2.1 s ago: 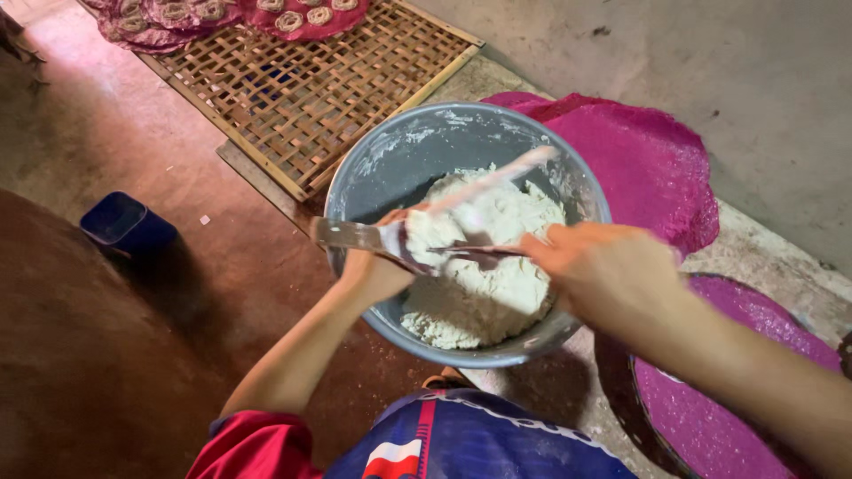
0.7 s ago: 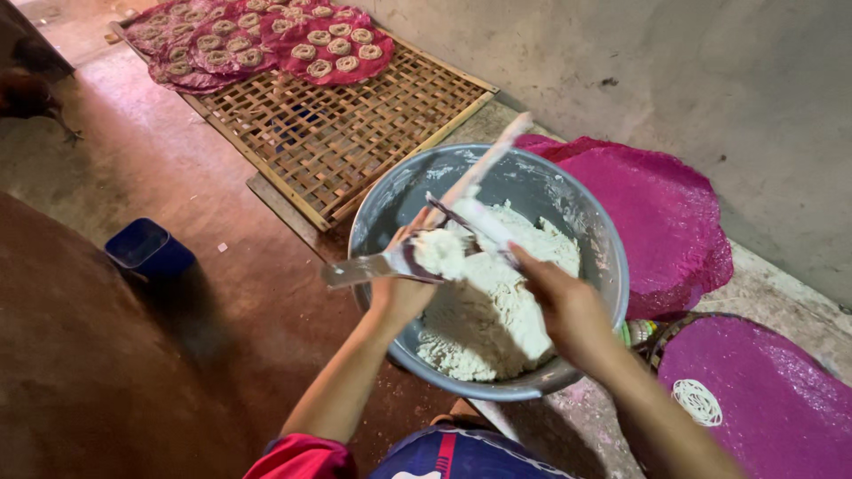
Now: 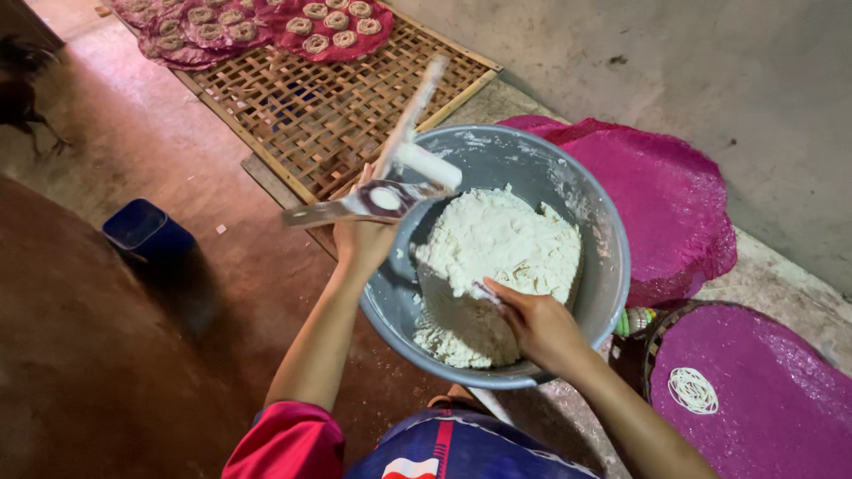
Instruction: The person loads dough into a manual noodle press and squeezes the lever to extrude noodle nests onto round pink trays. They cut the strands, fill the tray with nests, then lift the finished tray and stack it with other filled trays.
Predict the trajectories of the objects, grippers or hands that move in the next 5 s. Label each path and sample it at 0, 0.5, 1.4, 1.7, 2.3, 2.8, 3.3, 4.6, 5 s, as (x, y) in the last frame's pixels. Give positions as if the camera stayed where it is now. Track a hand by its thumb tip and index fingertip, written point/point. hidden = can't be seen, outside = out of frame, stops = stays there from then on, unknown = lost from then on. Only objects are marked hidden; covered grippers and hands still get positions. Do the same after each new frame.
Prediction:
wooden noodle press: (389, 190) (605, 338) outside (804, 472) (795, 465) (794, 455) outside outside outside
metal dough knife: (479, 290) (483, 304) (490, 330) stops
left hand: (408, 204)/(369, 165) (568, 378)/(577, 342) (786, 384)/outside (706, 328)/(732, 353) (705, 328)/(728, 352) (716, 356)/(727, 400) (732, 381)/(739, 386) (765, 367)/(810, 406) (743, 423)/(748, 429)
right hand: (494, 315)/(477, 289) (728, 332)/(724, 249) outside outside outside outside outside outside outside

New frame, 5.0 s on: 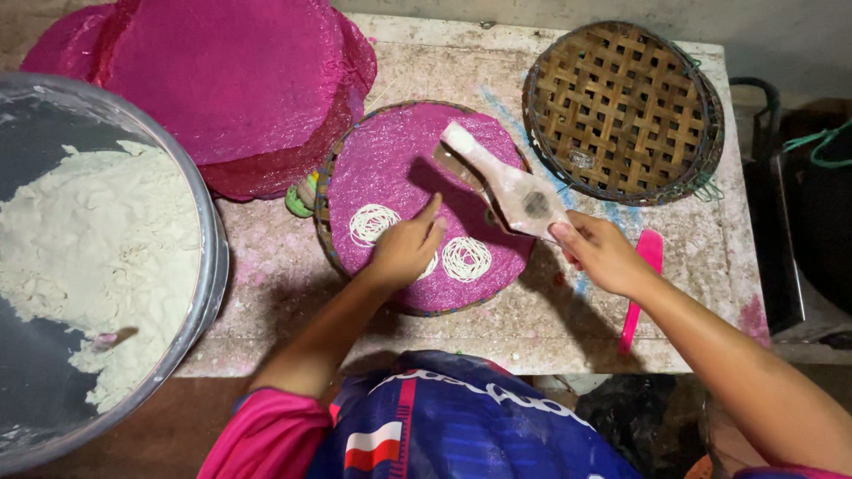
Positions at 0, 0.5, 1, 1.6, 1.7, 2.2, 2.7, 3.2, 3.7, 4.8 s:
wooden noodle press: (520, 202) (517, 176) (517, 184) (556, 153) (564, 144) (332, 438) (25, 342) outside outside outside
metal dough knife: (113, 338) (113, 338) (113, 338) (113, 338) (113, 338) (113, 338) (113, 338) (113, 338) hidden (95, 319)
left hand: (416, 217)/(440, 211) (407, 101)/(435, 128) (416, 105)/(440, 132) (484, 146)/(490, 150) (474, 168)/(472, 143) (324, 452)/(358, 391) (15, 398)/(49, 388) outside outside outside
right hand: (554, 227)/(557, 243) (553, 193)/(562, 209) (555, 196)/(566, 217) (582, 177)/(588, 175) (586, 176)/(592, 173) (411, 447)/(405, 354) (93, 246)/(20, 246) (2, 306)/outside outside (148, 309)/(156, 297)

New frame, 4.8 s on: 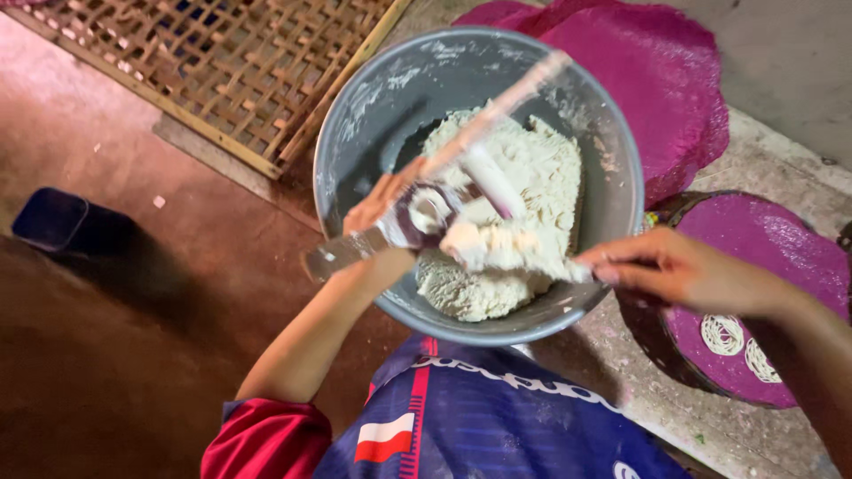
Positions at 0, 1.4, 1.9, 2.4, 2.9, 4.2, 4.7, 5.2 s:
wooden noodle press: (431, 202) (447, 198) (441, 201) (402, 154) (355, 112) (823, 367) outside (802, 350)
metal dough knife: (546, 263) (506, 197) (480, 215) (433, 179) (464, 228) (492, 288) stops
round bamboo tray with pink liner: (759, 295) (759, 295) (759, 295) (759, 295) (759, 295) (759, 295) (711, 314) (772, 331)
left hand: (434, 221)/(420, 160) (432, 206)/(414, 138) (450, 229)/(441, 168) (416, 174)/(400, 118) (334, 105)/(344, 111) (768, 311)/(781, 261) (656, 255)/(649, 234) (711, 260)/(712, 233)
right hand: (601, 279)/(578, 268) (530, 226)/(509, 213) (530, 239)/(510, 214) (497, 245)/(471, 191) (492, 264)/(474, 225) outside/(787, 405) outside/(812, 385) outside/(770, 398)

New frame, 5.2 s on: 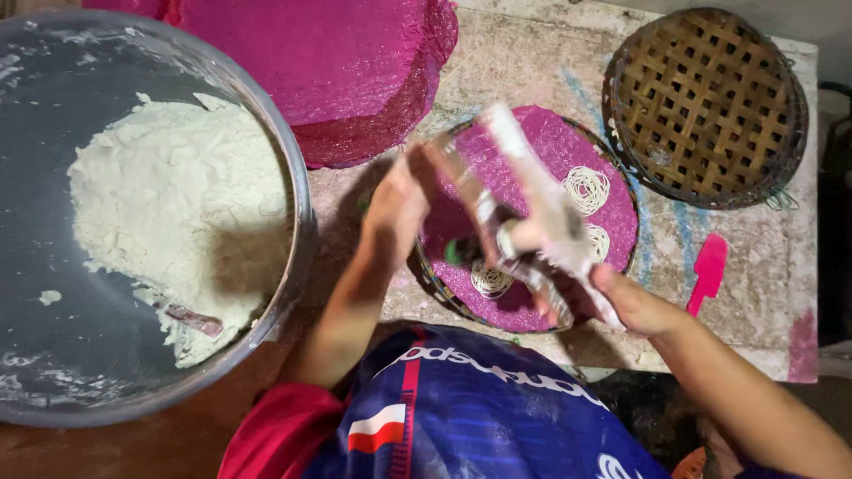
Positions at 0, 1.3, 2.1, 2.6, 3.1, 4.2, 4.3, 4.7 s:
wooden noodle press: (532, 237) (508, 179) (506, 211) (494, 152) (510, 137) (551, 191) (547, 185) (548, 173)
left hand: (407, 184)/(416, 147) (396, 91)/(431, 105) (391, 121)/(456, 107) (391, 66)/(417, 85) (397, 54)/(425, 73) (447, 96)/(477, 125) (444, 93)/(470, 126) (447, 88)/(471, 121)
right hand: (597, 270)/(543, 285) (555, 204)/(553, 230) (569, 223)/(549, 264) (539, 166)/(543, 208) (544, 153)/(553, 192) (593, 211)/(587, 254) (587, 209)/(585, 240) (588, 198)/(586, 217)

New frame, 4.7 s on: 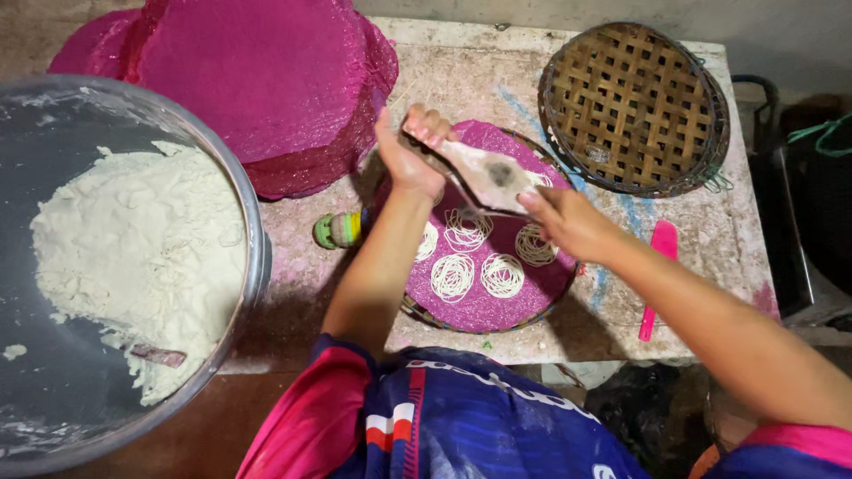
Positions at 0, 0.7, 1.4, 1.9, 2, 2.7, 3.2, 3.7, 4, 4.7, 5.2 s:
wooden noodle press: (489, 178) (528, 160) (485, 339) (415, 216) (368, 225) (170, 335) outside outside outside (43, 322) (40, 318)
metal dough knife: (157, 355) (157, 355) (157, 355) (157, 355) (157, 355) hidden hidden (166, 285) (208, 324) (78, 315) outside
left hand: (386, 113)/(412, 139) (467, 172)/(468, 172) (436, 324)/(460, 282) (419, 264)/(429, 259) (388, 269)/(394, 260) (220, 330)/(193, 310) outside outside outside (96, 334)/(28, 289) (68, 332)/(17, 293)
right hand: (526, 196)/(533, 216) (556, 196)/(553, 203) (595, 361)/(600, 326) (531, 189)/(526, 162) (482, 216)/(470, 190) (455, 201)/(447, 186) (120, 318)/(51, 321) (207, 269)/(193, 263) (229, 325)/(195, 328) (111, 315)/(109, 299) (17, 353)/outside

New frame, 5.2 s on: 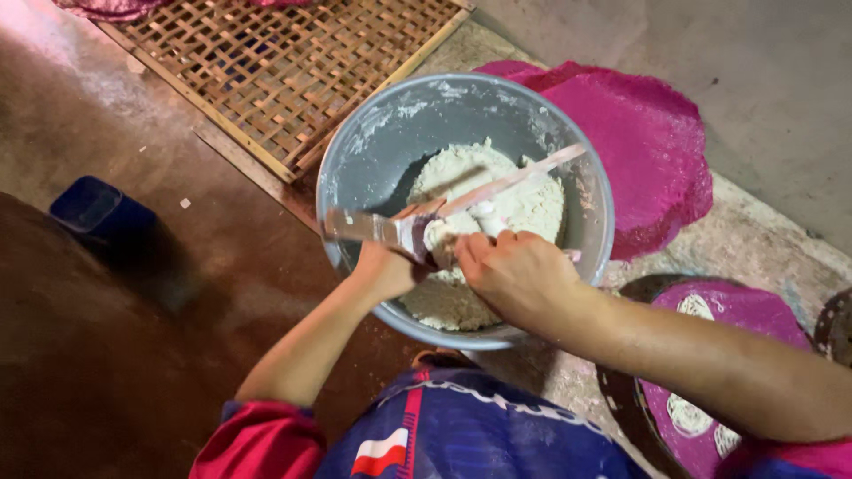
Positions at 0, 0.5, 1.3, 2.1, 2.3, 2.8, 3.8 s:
wooden noodle press: (437, 233) (429, 223) (369, 173) (392, 173) (441, 223) (422, 210) (749, 429)
metal dough knife: (455, 249) (472, 245) (452, 250) (467, 233) (470, 240) (452, 231) (435, 295)
left hand: (442, 252)/(440, 209) (435, 239)/(429, 193) (397, 196)/(380, 150) (404, 189)/(383, 134) (436, 233)/(433, 180) (423, 231)/(420, 181) (710, 438)/(719, 407)
right hand: (493, 260)/(479, 235) (519, 260)/(502, 241) (501, 287)/(480, 242) (486, 266)/(473, 232) (499, 264)/(480, 247) (489, 253)/(462, 221) outside

